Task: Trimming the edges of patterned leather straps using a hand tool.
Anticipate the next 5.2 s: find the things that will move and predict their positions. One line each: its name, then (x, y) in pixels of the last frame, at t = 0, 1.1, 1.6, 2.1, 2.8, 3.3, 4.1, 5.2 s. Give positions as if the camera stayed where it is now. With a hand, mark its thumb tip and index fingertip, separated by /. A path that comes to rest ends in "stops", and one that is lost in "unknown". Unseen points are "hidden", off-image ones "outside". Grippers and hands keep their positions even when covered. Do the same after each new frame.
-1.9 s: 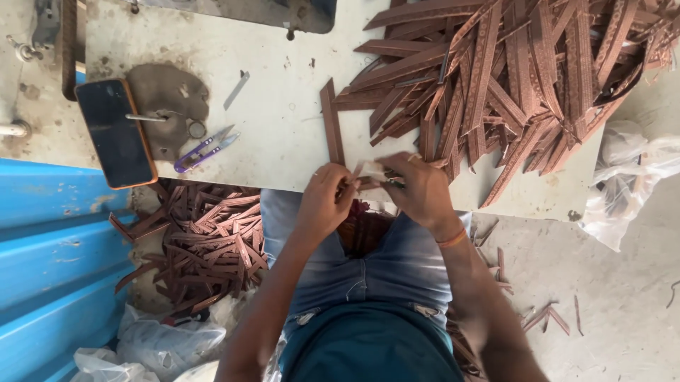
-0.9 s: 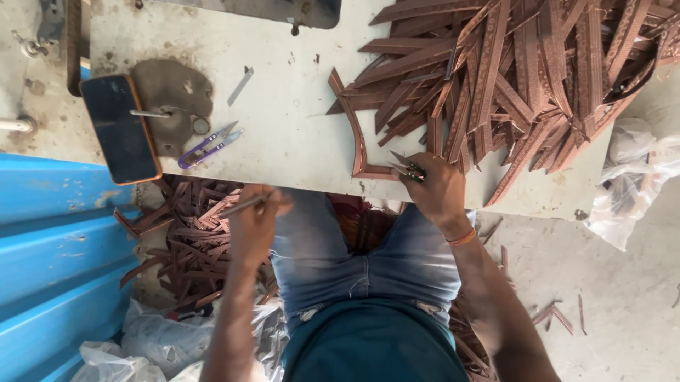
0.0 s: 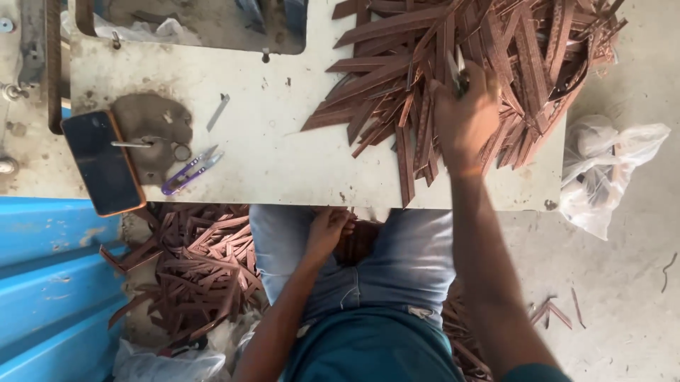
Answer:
dark-handled thread snips: (459, 72) (365, 175) (346, 189) (361, 174) (348, 181) (344, 180) (344, 181) (358, 170)
thin metal rod tool: hidden (312, 183) (324, 177) (310, 190) (314, 194) stops
brown V-shaped leather strap: hidden (323, 154) (335, 149) (335, 148) (336, 147) (337, 149) (337, 147) (325, 150)
left hand: (345, 215)/(349, 212) (326, 181)/(311, 158) (337, 190)/(334, 165) (332, 181)/(329, 179) (326, 180)/(326, 174) (328, 183)/(328, 176) (329, 185)/(325, 180) (328, 182)/(324, 172)
right hand: (447, 77)/(468, 69) (353, 176)/(354, 162) (340, 182)/(337, 178) (349, 181)/(351, 160) (354, 185)/(351, 177) (349, 182)/(349, 178) (351, 184)/(349, 177) (347, 179)/(354, 160)

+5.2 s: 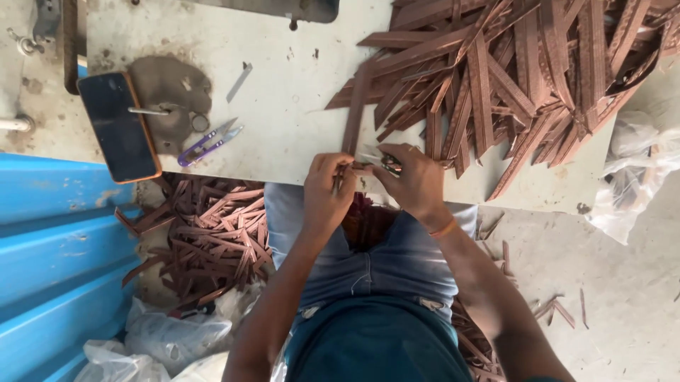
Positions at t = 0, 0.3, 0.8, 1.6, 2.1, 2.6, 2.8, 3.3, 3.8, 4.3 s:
dark-handled thread snips: (384, 160) (387, 165) (392, 170) (365, 167) (357, 164) (365, 169) (362, 168) (368, 167) (364, 169) (386, 163)
thin metal rod tool: (338, 180) (335, 164) (330, 174) (331, 174) stops
left hand: (351, 170)/(348, 159) (356, 162)/(350, 161) (343, 167)/(339, 168) (343, 169)/(338, 168) (344, 171)/(338, 170) (337, 170)/(336, 169) stops
right hand: (371, 168)/(381, 148) (371, 172)/(387, 147) (380, 175)/(388, 156) (373, 167)/(371, 163) (371, 165)/(370, 163) (373, 169)/(370, 162) (369, 169)/(365, 161) (369, 170)/(372, 162) (375, 166)/(366, 159) (368, 169)/(375, 150)

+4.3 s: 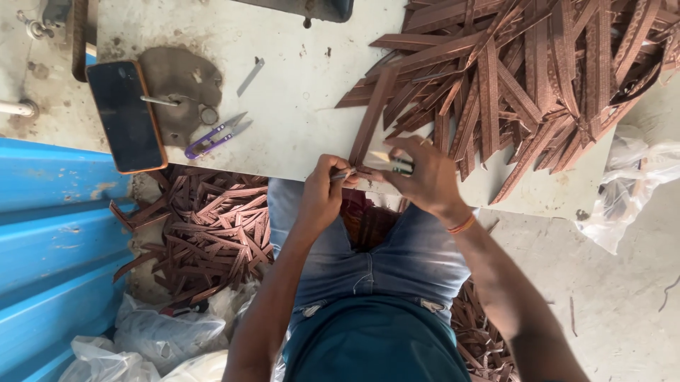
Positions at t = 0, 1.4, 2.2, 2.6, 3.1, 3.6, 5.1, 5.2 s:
dark-handled thread snips: (395, 162) (405, 161) (391, 166) (369, 165) (384, 173) (283, 251) (414, 160) (411, 153)
brown V-shaped leather strap: (362, 140) (364, 145) (370, 138) (369, 136) (368, 140) (217, 255) hidden hidden
left hand: (344, 170)/(344, 167) (334, 182)/(348, 166) (358, 165)/(349, 162) (353, 169)/(347, 167) (353, 174)/(346, 173) (368, 206)/(363, 198) (360, 167)/(361, 160) (353, 162)/(353, 157)
right hand: (377, 167)/(384, 149) (384, 155)/(390, 153) (381, 171)/(389, 151) (368, 167)/(373, 159) (376, 176)/(387, 160) (309, 243)/(293, 220) (393, 168)/(395, 163) (394, 166)/(396, 160)

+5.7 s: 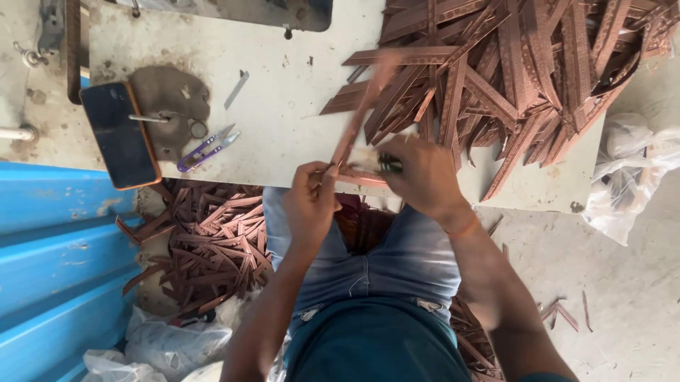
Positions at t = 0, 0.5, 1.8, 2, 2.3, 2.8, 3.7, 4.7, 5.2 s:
dark-handled thread snips: (386, 161) (380, 170) (372, 171) stops
thin metal rod tool: (318, 185) hidden (354, 189) (353, 190) (351, 190) (349, 190) (340, 189) stops
brown V-shaped leather strap: (343, 151) (358, 136) (366, 142) stops
left hand: (334, 171)/(334, 167) (361, 178)/(357, 163) (357, 172)/(355, 171) (354, 174)/(354, 172) (353, 174)/(353, 174) (353, 175)/(352, 172) (349, 174)/(351, 174) stops
right hand: (374, 173)/(375, 158) (366, 176)/(366, 161) (389, 171)/(380, 165) (387, 177)/(379, 167) (382, 177)/(382, 167) (385, 167)/(379, 167) (380, 173)/(379, 161) (388, 169)/(377, 160) (393, 168)/(378, 156)

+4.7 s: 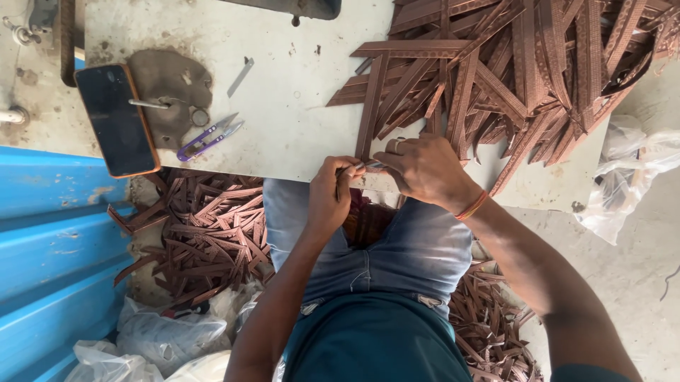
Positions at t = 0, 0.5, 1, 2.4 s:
dark-handled thread snips: (375, 164) (375, 164) (371, 164) (435, 114)
brown V-shaped leather strap: (365, 135) (363, 136) (362, 138) (221, 253)
left hand: (350, 167)/(352, 167) (349, 169)/(353, 167) (350, 170)/(355, 167) (356, 196)/(356, 190)
right hand: (390, 162)/(379, 153) (396, 161)/(380, 149) (390, 168)/(376, 153) (429, 112)/(434, 98)

